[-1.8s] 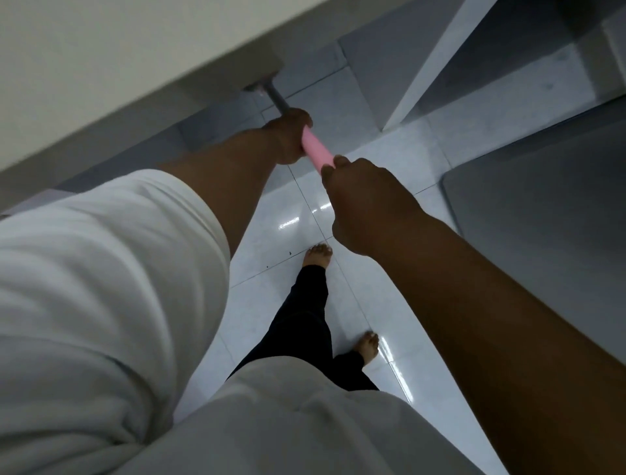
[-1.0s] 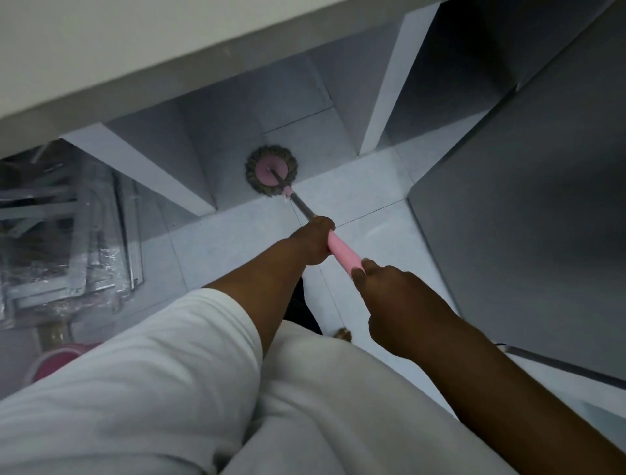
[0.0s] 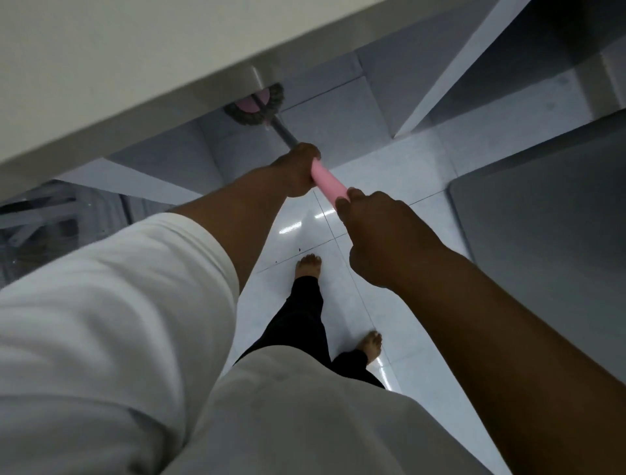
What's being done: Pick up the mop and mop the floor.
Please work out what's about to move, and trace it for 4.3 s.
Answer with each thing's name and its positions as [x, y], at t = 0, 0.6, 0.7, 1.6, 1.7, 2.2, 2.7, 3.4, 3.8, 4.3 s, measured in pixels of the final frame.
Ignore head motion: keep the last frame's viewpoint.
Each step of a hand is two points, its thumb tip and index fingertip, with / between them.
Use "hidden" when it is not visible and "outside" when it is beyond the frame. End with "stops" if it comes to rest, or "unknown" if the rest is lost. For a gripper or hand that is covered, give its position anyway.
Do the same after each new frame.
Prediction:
spin mop with pink handle: [289, 138] [293, 191] [305, 225] [308, 303] [291, 273] [217, 155] [238, 232] [307, 443] outside outside
left hand: [319, 172]/[316, 162] [317, 220]/[318, 196] [330, 247]/[328, 221] [341, 316]/[343, 288] [322, 284]/[324, 257] [257, 175]/[254, 177] [277, 250]/[273, 223] [349, 415]/[344, 385] [326, 455]/[323, 424] outside/[253, 453]
right hand: [348, 233]/[342, 204] [356, 301]/[346, 274] [376, 349]/[363, 318] [400, 459]/[381, 412] [373, 414]/[357, 371] [267, 242]/[262, 218] [296, 343]/[289, 315] outside outside outside

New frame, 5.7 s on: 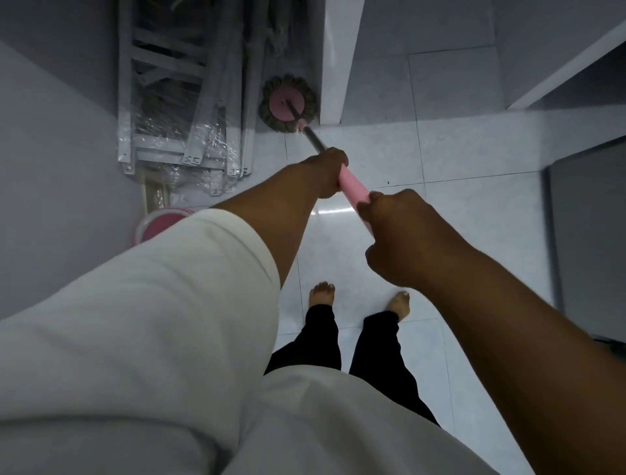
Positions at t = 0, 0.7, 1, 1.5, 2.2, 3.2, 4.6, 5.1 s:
spin mop with pink handle: [318, 145] [334, 206] [353, 269] [387, 322] [415, 272] [511, 343] [537, 334] [515, 198]
left hand: [347, 161]/[340, 174] [355, 243]/[360, 216] [373, 296]/[375, 270] [401, 333]/[404, 305] [417, 295]/[423, 269] [498, 355]/[501, 326] [519, 359]/[519, 334] [498, 237]/[500, 222]
right hand: [376, 241]/[367, 217] [411, 334]/[394, 274] [455, 420]/[424, 358] outside/[492, 428] [512, 424]/[493, 373] outside outside [606, 331]/[591, 296]

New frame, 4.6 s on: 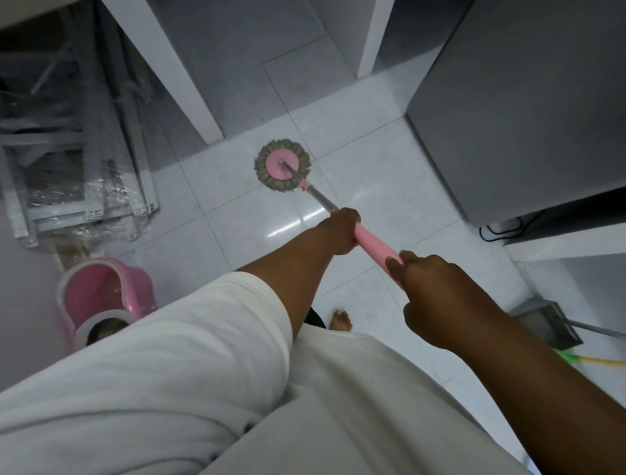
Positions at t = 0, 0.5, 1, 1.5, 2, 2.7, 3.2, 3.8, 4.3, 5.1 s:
spin mop with pink handle: [328, 205] [286, 118] [313, 146] [369, 206] [334, 112] [348, 118] [373, 169] [348, 46] [351, 75] [365, 120]
left hand: [356, 240]/[354, 223] [314, 158]/[315, 148] [338, 189]/[338, 172] [383, 246]/[382, 231] [352, 160]/[353, 151] [364, 167]/[365, 157] [385, 215]/[386, 201] [359, 100]/[361, 94] [358, 128]/[361, 119] [365, 169]/[374, 160]
right hand: [412, 290]/[390, 266] [340, 173]/[331, 156] [375, 211]/[362, 191] [445, 302]/[427, 278] [392, 170]/[380, 157] [408, 185]/[398, 175] [436, 274]/[418, 229] [382, 98]/[390, 63] [381, 138]/[386, 112] [383, 192]/[389, 168]

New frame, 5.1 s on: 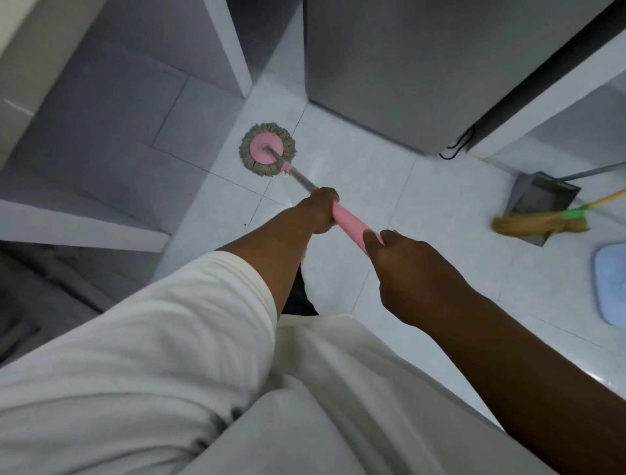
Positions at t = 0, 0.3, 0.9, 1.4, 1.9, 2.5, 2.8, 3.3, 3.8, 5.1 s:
spin mop with pink handle: [308, 185] [270, 118] [257, 174] [263, 303] [234, 220] [226, 117] [220, 186] [204, 311] [232, 209] [229, 331]
left hand: [333, 215]/[333, 198] [300, 159]/[298, 148] [287, 214]/[290, 197] [292, 333]/[298, 311] [261, 257]/[273, 241] [251, 169]/[262, 154] [245, 232]/[258, 214] [231, 351]/[249, 328] [254, 257]/[270, 242] [246, 362]/[265, 345]
right hand: [386, 265]/[373, 234] [328, 179]/[323, 151] [299, 262]/[295, 230] [291, 464]/[292, 412] [230, 336]/[241, 298] [224, 197]/[235, 173] [204, 290]/[218, 261] outside/[177, 430] [193, 323]/[217, 289] outside/[179, 469]

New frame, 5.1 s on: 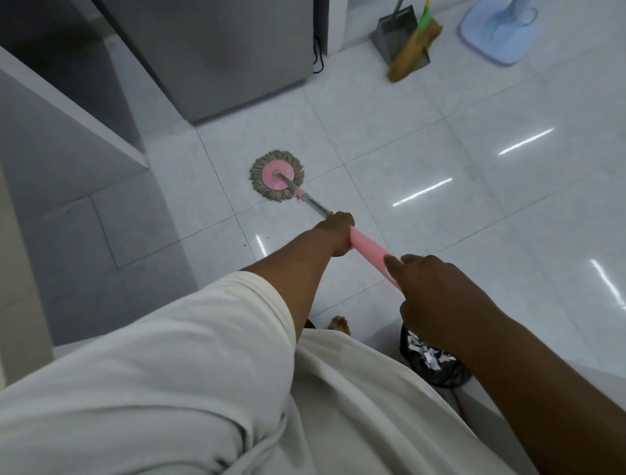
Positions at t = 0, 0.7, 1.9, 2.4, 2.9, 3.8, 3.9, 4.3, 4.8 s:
spin mop with pink handle: [322, 210] [270, 105] [364, 207] [326, 103] [331, 79] [415, 147] [410, 130] [372, 48] [394, 64]
left hand: [351, 244]/[350, 226] [296, 148]/[299, 134] [380, 243]/[380, 225] [345, 150]/[346, 136] [345, 127]/[346, 114] [427, 190]/[424, 177] [421, 175]/[419, 162] [380, 101]/[380, 90] [400, 117]/[399, 106]
right hand: [404, 291]/[389, 268] [317, 149]/[313, 135] [444, 296]/[434, 280] [381, 148]/[376, 132] [386, 120]/[379, 108] [512, 209]/[491, 190] [502, 185]/[484, 170] [429, 83]/[423, 75] [463, 103]/[452, 97]

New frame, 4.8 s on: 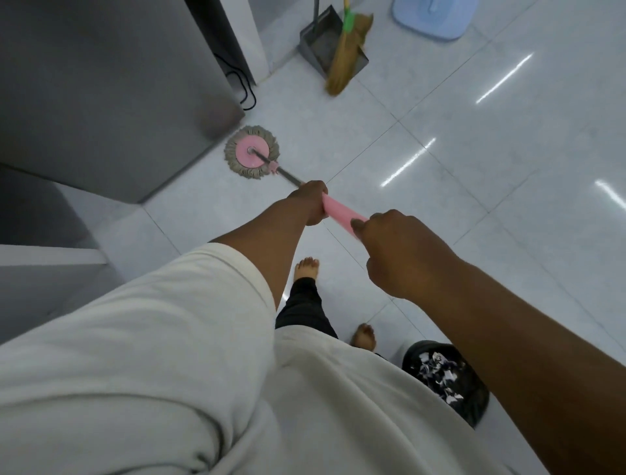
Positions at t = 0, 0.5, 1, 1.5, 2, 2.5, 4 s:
spin mop with pink handle: [294, 180] [392, 271] [351, 199] [281, 69] [323, 130] [393, 230] [363, 166]
left hand: [326, 213]/[323, 195] [415, 294]/[409, 272] [383, 228]/[380, 211] [317, 113]/[314, 99] [351, 171]/[349, 155] [417, 260]/[414, 242] [380, 211]/[381, 193]
right hand: [374, 250]/[362, 234] [522, 397]/[499, 374] [451, 285]/[435, 261] [348, 96]/[331, 78] [403, 188]/[390, 173] [515, 365]/[480, 303] [442, 269]/[417, 222]

